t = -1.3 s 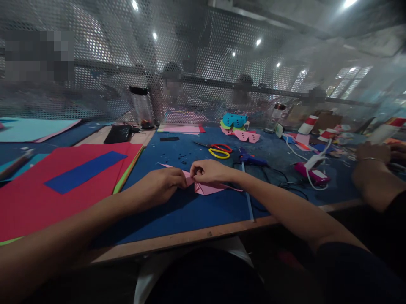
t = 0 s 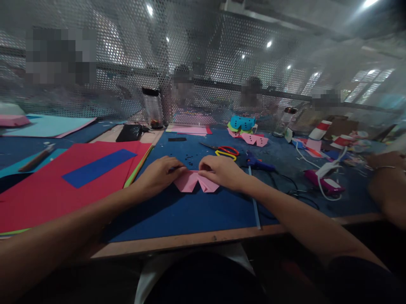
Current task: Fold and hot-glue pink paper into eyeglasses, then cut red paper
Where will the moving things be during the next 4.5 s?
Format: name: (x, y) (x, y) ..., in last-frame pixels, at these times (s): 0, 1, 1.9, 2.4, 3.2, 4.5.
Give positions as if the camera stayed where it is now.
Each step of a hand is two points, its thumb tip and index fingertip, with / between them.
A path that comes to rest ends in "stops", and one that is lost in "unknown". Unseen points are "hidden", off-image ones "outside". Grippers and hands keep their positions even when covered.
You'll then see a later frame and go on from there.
pink folded paper glasses: (197, 177) (199, 176) (186, 149) (174, 163) (192, 156) (186, 162)
left hand: (185, 169)/(186, 173) (187, 173)/(188, 177) (179, 156)/(177, 161) (182, 174)/(183, 182) (179, 159)/(187, 161) (181, 164)/(193, 163)
right hand: (199, 173)/(201, 171) (201, 172)/(204, 173) (215, 146)/(213, 144) (186, 169)/(185, 172) (205, 154)/(204, 156) (201, 158)/(199, 159)

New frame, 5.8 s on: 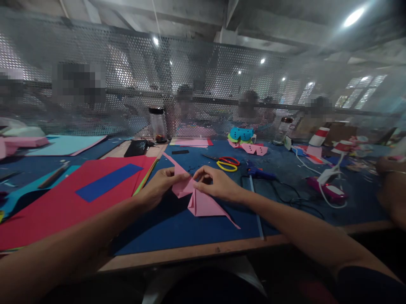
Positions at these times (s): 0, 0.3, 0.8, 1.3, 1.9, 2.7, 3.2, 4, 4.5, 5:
pink folded paper glasses: (192, 187) (193, 185) (194, 183) (195, 183) (193, 182) (196, 183) (195, 184) (194, 181) (193, 177) (190, 173)
left hand: (191, 176)/(188, 179) (190, 174)/(189, 178) (191, 176)/(191, 178) (192, 174)/(191, 180) (190, 175)/(190, 178) (192, 177)/(192, 179) (193, 180)/(191, 182) (190, 172)/(186, 179) (185, 167)/(181, 177) (178, 160)/(179, 168)
right hand: (195, 186)/(195, 180) (196, 183)/(197, 183) (199, 180)/(199, 182) (200, 179)/(201, 181) (196, 181)/(198, 182) (196, 181)/(200, 183) (195, 182)/(197, 185) (195, 178)/(204, 184) (199, 175)/(204, 181) (200, 172)/(205, 178)

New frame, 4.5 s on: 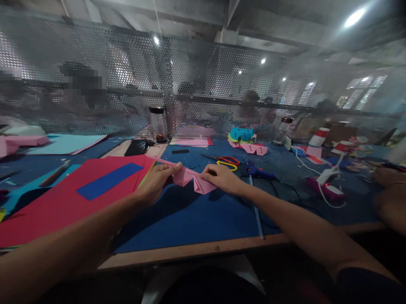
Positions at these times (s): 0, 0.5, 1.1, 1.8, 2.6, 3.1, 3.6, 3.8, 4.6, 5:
pink folded paper glasses: (193, 177) (190, 173) (186, 169) (183, 168) (193, 179) (189, 183) (208, 154) (212, 153) stops
left hand: (185, 166)/(181, 176) (178, 159)/(180, 167) (172, 154)/(173, 163) unknown
right hand: (199, 175)/(204, 180) (200, 171)/(206, 177) (203, 169)/(208, 175) (203, 168)/(211, 179) (200, 179)/(203, 182) (202, 181)/(193, 185) (212, 154)/(211, 157) (216, 149)/(216, 152) (222, 145)/(221, 149) (222, 145)/(221, 150)

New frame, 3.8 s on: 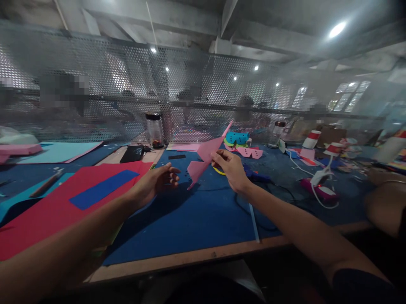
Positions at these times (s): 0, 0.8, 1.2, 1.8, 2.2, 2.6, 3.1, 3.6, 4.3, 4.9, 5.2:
pink folded paper glasses: (207, 158) (210, 156) (208, 157) (207, 158) (207, 157) (188, 181) (185, 185) (182, 180) (178, 176) stops
left hand: (173, 165)/(179, 172) (180, 171)/(183, 179) (182, 174)/(183, 180) (183, 175)/(180, 182) (180, 171)/(182, 179) (185, 178)/(189, 181) (187, 180)/(188, 183) (187, 181)/(187, 182) (185, 179)/(184, 179) (188, 186)/(182, 183) (188, 187)/(181, 183)
right hand: (211, 154)/(211, 157) (216, 150)/(217, 154) (216, 150)/(216, 155) (216, 150)/(216, 155) (211, 159)/(208, 159) (197, 185)/(189, 182) (194, 191)/(186, 188) stops

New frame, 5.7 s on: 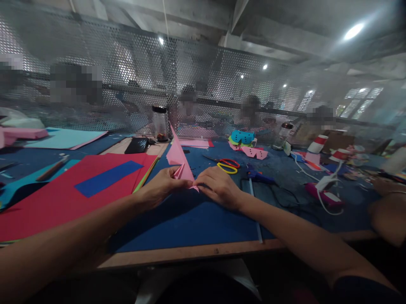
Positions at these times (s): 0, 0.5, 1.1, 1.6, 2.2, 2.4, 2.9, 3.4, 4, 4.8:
left hand: (195, 187)/(189, 181) (195, 186)/(190, 182) (194, 188)/(191, 183) (195, 182)/(194, 181) (195, 181)/(191, 184) (195, 181)/(188, 185) (196, 182)/(190, 186) (197, 183)/(188, 187) (198, 184)/(187, 191) (197, 183)/(186, 189)
right hand: (197, 187)/(196, 186) (194, 187)/(197, 184) (195, 186)/(199, 185) (198, 185)/(199, 186) (195, 187)/(197, 187) (195, 187)/(195, 189) (195, 189)/(198, 191) (194, 192)/(200, 196) (195, 194)/(203, 198) (196, 194)/(201, 201)

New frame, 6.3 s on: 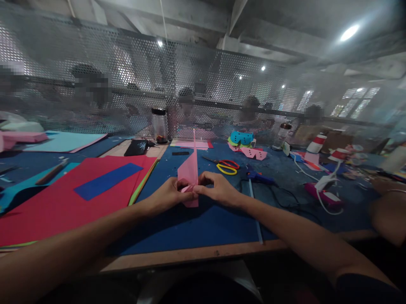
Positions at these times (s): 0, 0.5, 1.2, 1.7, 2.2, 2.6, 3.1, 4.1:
pink folded paper glasses: (191, 181) (193, 183) (191, 187) (198, 177) (197, 179) (197, 182) stops
left hand: (200, 196)/(191, 198) (202, 200)/(193, 201) (197, 180)/(194, 186) (207, 165)/(206, 168) (207, 169)/(203, 176) (208, 173)/(206, 180) stops
right hand: (194, 189)/(198, 188) (194, 185)/(201, 189) (193, 193)/(200, 196) (199, 181)/(205, 185) (205, 168)/(205, 168) (205, 170)/(205, 170) stops

